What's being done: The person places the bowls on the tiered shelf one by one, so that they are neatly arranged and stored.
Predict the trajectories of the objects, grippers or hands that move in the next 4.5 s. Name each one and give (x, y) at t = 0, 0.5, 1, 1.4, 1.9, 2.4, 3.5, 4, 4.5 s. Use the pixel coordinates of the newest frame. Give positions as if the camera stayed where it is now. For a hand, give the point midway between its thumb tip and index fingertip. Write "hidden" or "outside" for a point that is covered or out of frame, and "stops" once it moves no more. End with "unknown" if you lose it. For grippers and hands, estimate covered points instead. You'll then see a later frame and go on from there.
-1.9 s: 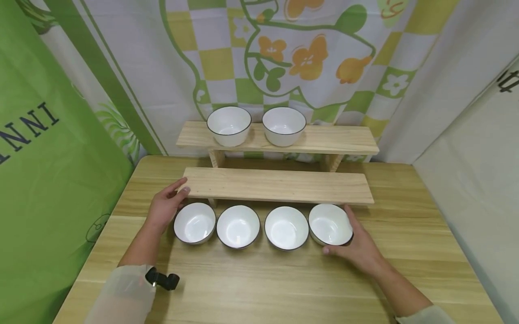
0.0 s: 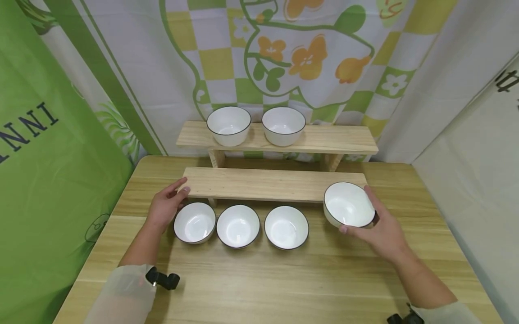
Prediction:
white bowl with dark rim: (349, 206) (353, 194) (354, 179) (356, 167) (353, 152) (344, 142) (334, 127) stops
right hand: (357, 206) (360, 194) (361, 178) (364, 166) (361, 150) (352, 140) (337, 124) (339, 124) (339, 129)

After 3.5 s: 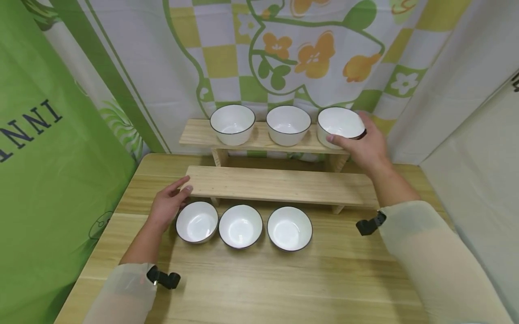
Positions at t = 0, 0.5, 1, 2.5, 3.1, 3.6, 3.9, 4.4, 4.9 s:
left hand: (195, 181) (195, 181) (194, 181) (194, 181) (195, 181) (194, 180) (187, 184) (192, 202) (199, 220)
right hand: (343, 124) (345, 123) (346, 129) (365, 176) (361, 181) unknown

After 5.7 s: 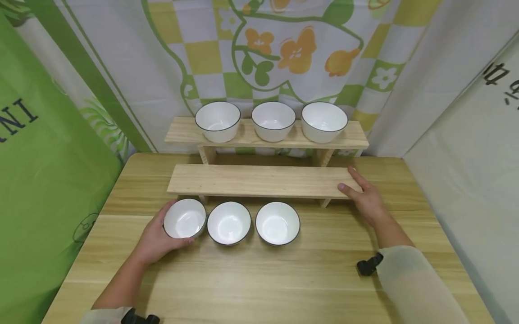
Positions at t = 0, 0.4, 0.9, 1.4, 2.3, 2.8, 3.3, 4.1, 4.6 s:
white bowl with dark rim: (185, 220) (178, 214) (181, 207) (192, 197) (229, 185) (244, 184) (261, 183) (285, 185) (297, 183)
left hand: (189, 219) (182, 212) (184, 205) (197, 195) (232, 184) (247, 182) (263, 179) (287, 181) (298, 178)

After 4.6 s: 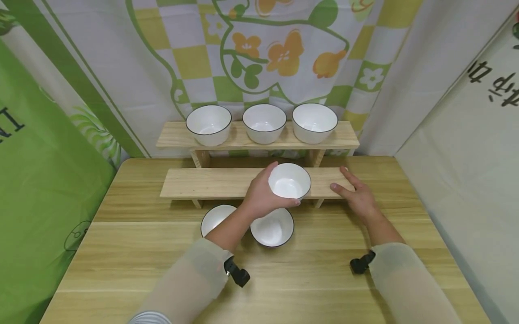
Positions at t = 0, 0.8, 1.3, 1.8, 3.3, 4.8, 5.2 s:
white bowl with dark rim: (289, 184) (309, 178) (313, 175) stops
left hand: (290, 179) (308, 173) (313, 170) (309, 169) (279, 184) (237, 204) (231, 211)

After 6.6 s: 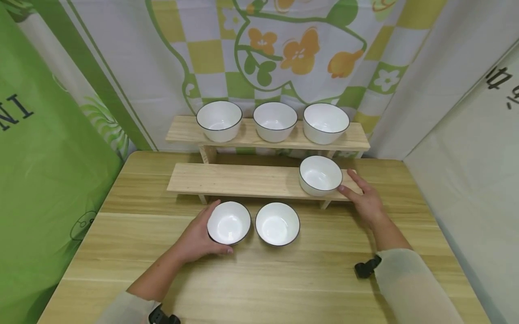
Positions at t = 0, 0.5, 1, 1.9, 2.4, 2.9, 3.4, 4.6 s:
white bowl with dark rim: (229, 223) (229, 223) (228, 217) (233, 203) (238, 196) (247, 188) (255, 182) (272, 173)
left hand: (231, 223) (230, 223) (230, 217) (234, 202) (239, 195) (252, 189) (256, 180) (272, 170)

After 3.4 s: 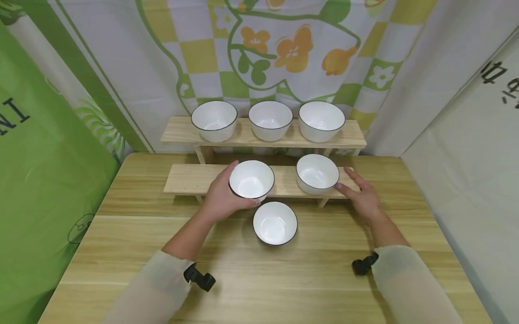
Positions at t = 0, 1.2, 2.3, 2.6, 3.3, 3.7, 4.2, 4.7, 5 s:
white bowl with dark rim: (251, 182) (268, 172) stops
left hand: (252, 180) (269, 170) (264, 172) (259, 175) (248, 189) (250, 200) (259, 212) (267, 218) (272, 220)

